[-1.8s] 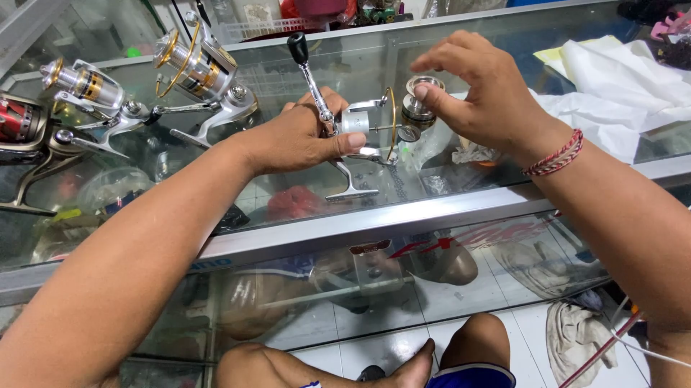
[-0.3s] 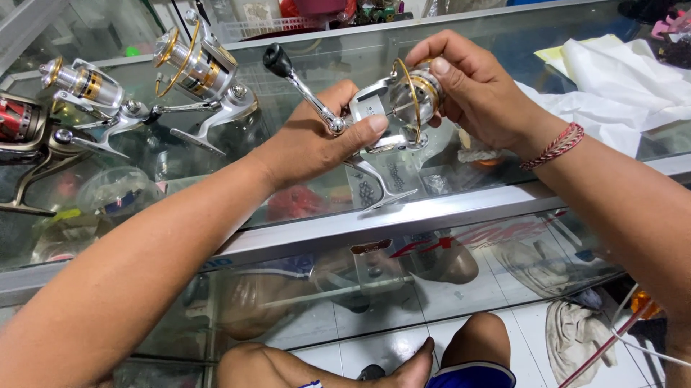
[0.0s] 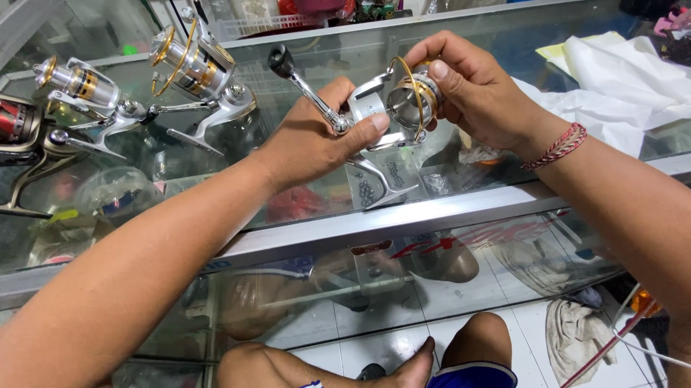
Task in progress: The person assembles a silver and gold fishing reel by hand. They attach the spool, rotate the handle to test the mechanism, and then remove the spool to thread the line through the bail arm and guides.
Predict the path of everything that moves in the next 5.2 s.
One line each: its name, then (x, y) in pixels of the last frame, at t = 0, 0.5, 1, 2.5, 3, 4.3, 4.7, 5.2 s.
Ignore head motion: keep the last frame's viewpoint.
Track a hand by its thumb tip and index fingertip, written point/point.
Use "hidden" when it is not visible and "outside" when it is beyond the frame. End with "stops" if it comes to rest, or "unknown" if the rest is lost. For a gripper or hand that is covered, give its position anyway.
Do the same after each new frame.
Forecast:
silver and gold fishing reel: (362, 122) (357, 122) (356, 121) (335, 121) stops
silver and gold spool: (416, 99) (410, 91) (397, 104) (372, 111) (372, 111) (374, 115) stops
left hand: (385, 122)/(349, 126) (377, 115)/(350, 126) (377, 116)/(352, 127) (349, 97)/(335, 129) (350, 99)/(333, 130) (351, 101)/(334, 132) (352, 106)/(331, 133) (353, 107)/(337, 135)
right hand: (433, 71)/(407, 66) (422, 101)/(417, 63) (421, 115)/(402, 85) (409, 123)/(396, 98) (405, 128)/(401, 95) (407, 129)/(403, 100) (405, 134)/(403, 102) (403, 130)/(411, 107)

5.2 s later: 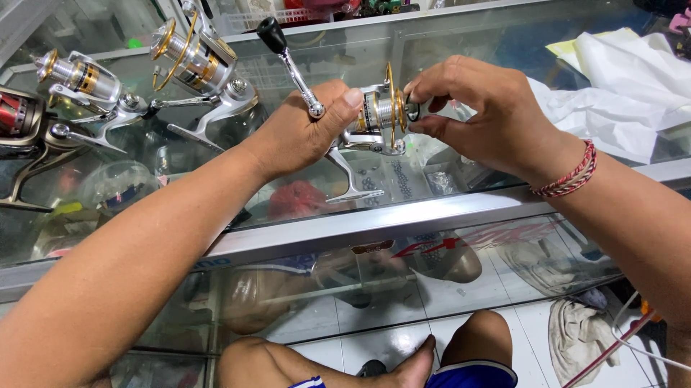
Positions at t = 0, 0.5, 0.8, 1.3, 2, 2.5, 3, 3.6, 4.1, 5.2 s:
right hand: (409, 124)/(418, 100) (414, 122)/(424, 99) (411, 123)/(413, 101) (411, 124)/(425, 111) (411, 124)/(425, 105) (414, 120)/(418, 89) (415, 129)/(412, 95) (409, 126)/(416, 104) (413, 123)/(412, 109) (412, 103)/(433, 138)

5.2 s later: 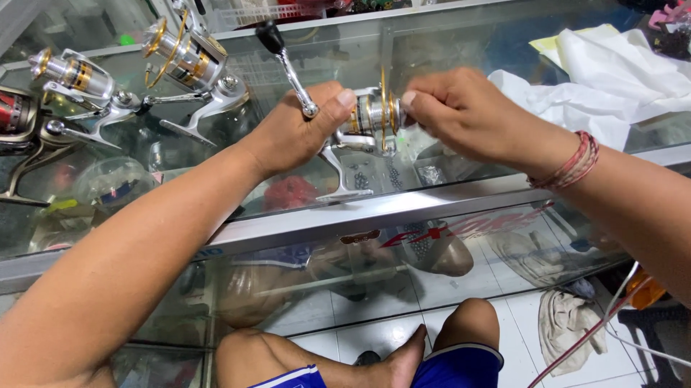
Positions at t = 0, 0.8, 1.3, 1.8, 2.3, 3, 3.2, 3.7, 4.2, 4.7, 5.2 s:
silver and gold fishing reel: (333, 117) (330, 113) (335, 116) (338, 116) (342, 116) (336, 117) (335, 115) (340, 118) (351, 75) (400, 142) (408, 123)
silver and gold spool: (374, 114) (371, 108) (379, 108) (381, 113) (387, 113) (381, 116) (380, 114) (388, 116) (374, 38) (413, 95) (421, 83)
round silver drag knob: (402, 112) (398, 106) (408, 107) (408, 113) (415, 110) (410, 118) (408, 114) (418, 115) (390, 12) (427, 61) (434, 54)
left hand: (350, 95)/(330, 127) (346, 89)/(331, 124) (349, 90)/(334, 125) (355, 93)/(336, 128) (358, 90)/(341, 128) (355, 92)/(338, 130) (355, 88)/(332, 129) (359, 93)/(341, 131) (349, 62)/(360, 85) (432, 197)/(400, 123) (335, 191)/(323, 171)
right hand: (404, 99)/(426, 134) (415, 115)/(415, 101) (422, 86)/(432, 105) (417, 105)/(428, 105) (417, 111)/(429, 104) (415, 118)/(427, 151) (426, 109)/(424, 113) (435, 108)/(432, 104) (435, 180)/(402, 137) (507, 160)/(530, 203) (495, 125)/(510, 168)

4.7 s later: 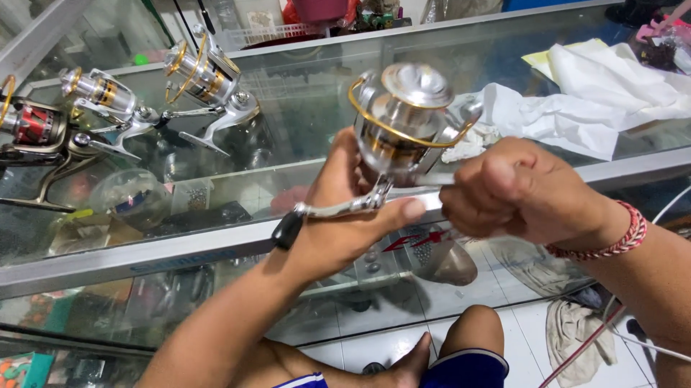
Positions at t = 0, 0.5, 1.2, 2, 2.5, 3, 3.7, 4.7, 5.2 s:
silver and gold fishing reel: (394, 156) (403, 139) (398, 141) (405, 130) (411, 125) (408, 127) (411, 131) (409, 125) (410, 121)
silver and gold spool: (406, 113) (414, 101) (410, 100) (423, 89) (428, 84) (422, 90) (423, 95) (419, 98) (426, 83)
round silver drag knob: (418, 82) (427, 75) (420, 69) (437, 60) (443, 53) (432, 62) (434, 70) (427, 71) (436, 55)
left hand: (424, 208)/(395, 138) (334, 203)/(323, 184) (333, 141)/(335, 139) (359, 234)/(351, 225) unknown
right hand: (493, 173)/(518, 213) (484, 140)/(502, 180) (472, 144)/(490, 182) (477, 135)/(491, 178) (482, 133)/(497, 173) (477, 133)/(495, 172) (481, 137)/(498, 176) (472, 136)/(491, 171) (469, 137)/(488, 172)

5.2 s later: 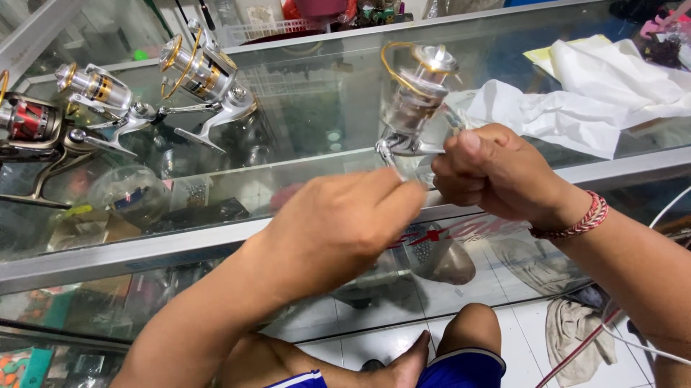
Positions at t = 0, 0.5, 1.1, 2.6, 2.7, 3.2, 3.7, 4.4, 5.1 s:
silver and gold spool: (424, 85) (427, 84) (421, 91) (421, 94) (419, 103) (429, 92) (429, 89) (446, 75) (437, 85)
round silver drag knob: (435, 57) (439, 59) (430, 64) (431, 66) (427, 78) (438, 65) (441, 64) (464, 47) (452, 61)
left hand: (394, 196)/(389, 210) (404, 206)/(391, 195) (404, 152)/(381, 146) (414, 239)/(375, 225) (427, 193)/(385, 194) (426, 206)/(383, 200) (423, 225)/(384, 221) (364, 181)/(363, 181) (360, 224)/(380, 221)
right hand: (468, 141)/(487, 176) (472, 138)/(489, 174) (471, 148)/(494, 181) (471, 149)/(495, 180) (468, 157)/(497, 184) (475, 153)/(496, 185) (478, 150)/(498, 187) (493, 137)/(507, 177) (486, 137)/(500, 177)

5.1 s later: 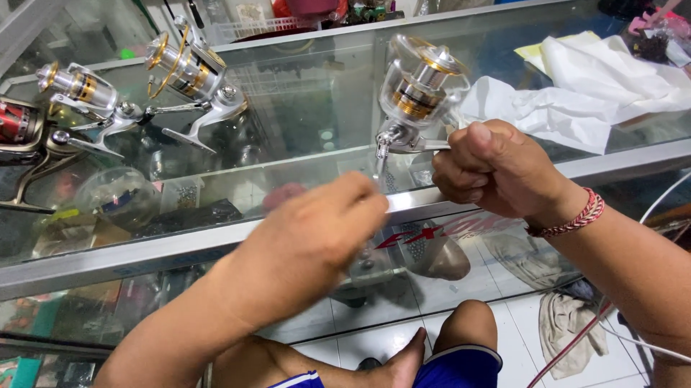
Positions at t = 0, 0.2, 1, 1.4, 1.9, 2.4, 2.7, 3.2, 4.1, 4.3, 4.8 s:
silver and gold fishing reel: (407, 119) (404, 124) (418, 107) (410, 118) (411, 118) (385, 112) (355, 127) (339, 142) stops
silver and gold spool: (425, 82) (417, 89) (441, 76) (430, 81) (433, 76) (404, 79) (378, 109) (366, 128) (375, 137) stops
round silver drag knob: (441, 57) (427, 64) (461, 50) (444, 56) (453, 47) (430, 55) (404, 102) (389, 127) (397, 137) stops
left hand: (351, 220)/(371, 217) (377, 150)/(389, 134) (321, 136)/(355, 113) (414, 203)/(395, 205) (301, 56)/(303, 65) (376, 130)/(399, 62) (377, 163)/(392, 114) (356, 145)/(359, 148) (365, 98)/(350, 159) (367, 99)/(353, 157) (361, 96)/(349, 155)
right hand: (474, 133)/(488, 172) (466, 149)/(486, 181) (484, 124)/(493, 168) (467, 145)/(486, 177) (480, 139)/(493, 178) (443, 165)/(468, 196) (418, 201)/(383, 200) (396, 130)/(405, 124) (393, 170)/(383, 127) (408, 154)/(395, 120) (401, 144)/(399, 131)

